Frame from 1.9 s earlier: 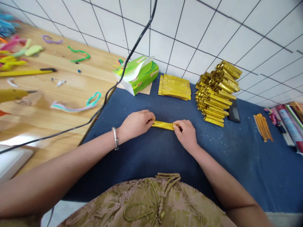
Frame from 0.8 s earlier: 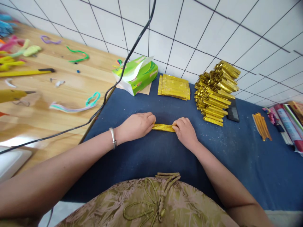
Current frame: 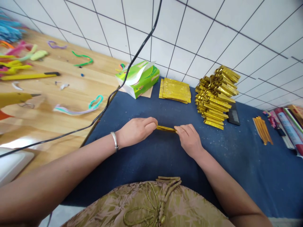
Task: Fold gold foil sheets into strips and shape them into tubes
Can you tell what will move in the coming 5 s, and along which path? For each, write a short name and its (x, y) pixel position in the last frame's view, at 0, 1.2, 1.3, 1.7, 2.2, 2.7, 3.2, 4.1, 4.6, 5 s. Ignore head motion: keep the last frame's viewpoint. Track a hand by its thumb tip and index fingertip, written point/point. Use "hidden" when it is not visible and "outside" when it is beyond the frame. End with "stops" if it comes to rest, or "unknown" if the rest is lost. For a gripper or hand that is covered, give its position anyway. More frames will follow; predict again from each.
left hand: (153, 128)/(153, 128) (155, 135)/(156, 134) (155, 138)/(157, 136) (156, 141)/(160, 139) (160, 145)/(167, 133) (160, 146)/(164, 133) (156, 138)/(159, 131) (164, 141)/(166, 127) (159, 138)/(162, 127) (152, 133)/(157, 129)
right hand: (179, 133)/(175, 129) (176, 138)/(171, 135) (176, 139)/(171, 135) (175, 142)/(168, 135) (169, 143)/(166, 131) (163, 146)/(163, 130) (174, 140)/(170, 130) (166, 139)/(165, 129) (173, 137)/(171, 129) (181, 136)/(175, 131)

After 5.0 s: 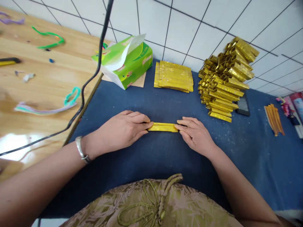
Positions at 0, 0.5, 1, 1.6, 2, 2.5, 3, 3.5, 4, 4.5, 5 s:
left hand: (148, 131)/(154, 126) (153, 136)/(158, 125) (161, 140)/(163, 125) (148, 133)/(158, 129) (140, 129)/(153, 130) (143, 130)/(152, 130) (148, 133)/(155, 127) (151, 133)/(157, 128) (150, 130)/(157, 124) (149, 130)/(154, 129) (149, 130)/(153, 131)
right hand: (182, 132)/(176, 127) (176, 138)/(172, 127) (164, 140)/(165, 123) (177, 136)/(173, 126) (181, 137)/(174, 127) (181, 137)/(175, 127) (180, 138)/(175, 127) (179, 136)/(176, 125) (181, 134)/(177, 127) (181, 132)/(177, 128) (178, 133)/(173, 129)

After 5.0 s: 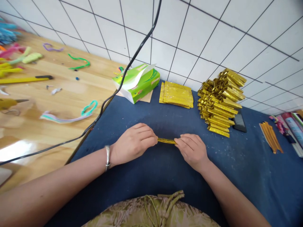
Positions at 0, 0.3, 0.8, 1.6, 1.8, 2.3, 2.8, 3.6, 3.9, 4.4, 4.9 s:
folded gold foil strip: (167, 141) (165, 146) (162, 144) (163, 139) (164, 135) (162, 137) (167, 135) stops
left hand: (153, 141)/(157, 142) (158, 145)/(162, 144) (156, 144)/(157, 145) (153, 137)/(155, 137) (155, 135)/(155, 134) (154, 135)/(153, 137) (150, 135)/(155, 135) (151, 140)/(152, 141) (152, 140)/(155, 139) (154, 137)/(153, 138) (156, 136)/(152, 138)
right hand: (180, 146)/(175, 141) (174, 151)/(170, 148) (167, 146)/(163, 142) (175, 140)/(169, 137) (175, 138)/(170, 136) (171, 138)/(169, 138) (180, 140)/(179, 136) (179, 143)/(176, 143) (179, 142)/(177, 142) (178, 141)/(177, 143) (178, 142)/(182, 146)

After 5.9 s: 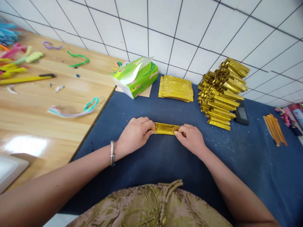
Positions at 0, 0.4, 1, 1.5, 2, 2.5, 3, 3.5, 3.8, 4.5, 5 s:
folded gold foil strip: (167, 129) (166, 129) (166, 128) (166, 128) (165, 128) (164, 128) (165, 128) (164, 128) (164, 128) (166, 132) (164, 141)
left hand: (154, 130)/(153, 130) (155, 136)/(159, 135) (159, 142)/(167, 135) (159, 143)/(169, 135) (160, 145)/(164, 138) (156, 149)/(162, 138) (155, 148)/(163, 138) (158, 148)/(160, 137) (157, 149)/(159, 137) (159, 144)/(159, 134) (159, 144)/(164, 135)
right hand: (177, 132)/(182, 137) (177, 132)/(182, 137) (177, 132)/(180, 136) (178, 133)/(178, 134) (169, 149)/(165, 136) (170, 147)/(164, 138) (168, 146)/(163, 139) (176, 145)/(172, 141) (178, 145)/(172, 141) (174, 156)/(168, 154) (178, 151)/(168, 150)

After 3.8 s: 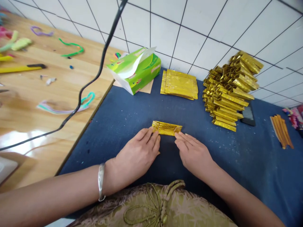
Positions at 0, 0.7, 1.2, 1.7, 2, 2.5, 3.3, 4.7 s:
folded gold foil strip: (167, 129) (169, 133) (166, 142) (164, 134) (164, 133) (165, 132) (164, 134) (165, 134)
left hand: (159, 151)/(161, 138) (160, 145)/(161, 134) (160, 145)/(166, 136) (157, 136)/(158, 137) (151, 144)/(156, 142) (152, 143)/(154, 141) (152, 142)/(154, 139) (154, 137)/(151, 136)
right hand: (181, 147)/(175, 143) (177, 160)/(170, 156) (181, 154)/(171, 153) (179, 143)/(172, 132) (180, 137)/(172, 129) (181, 136)/(174, 132) (180, 136)/(176, 138) (181, 135)/(178, 137)

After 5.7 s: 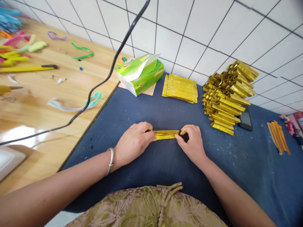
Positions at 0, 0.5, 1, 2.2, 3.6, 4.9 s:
left hand: (154, 138)/(153, 138) (155, 139)/(155, 137) (155, 140)/(156, 136) (153, 141)/(158, 138) (149, 143)/(154, 140) (151, 136)/(155, 136)
right hand: (179, 136)/(182, 135) (179, 136)/(176, 133) (178, 137)/(174, 133) (178, 138)/(174, 135) stops

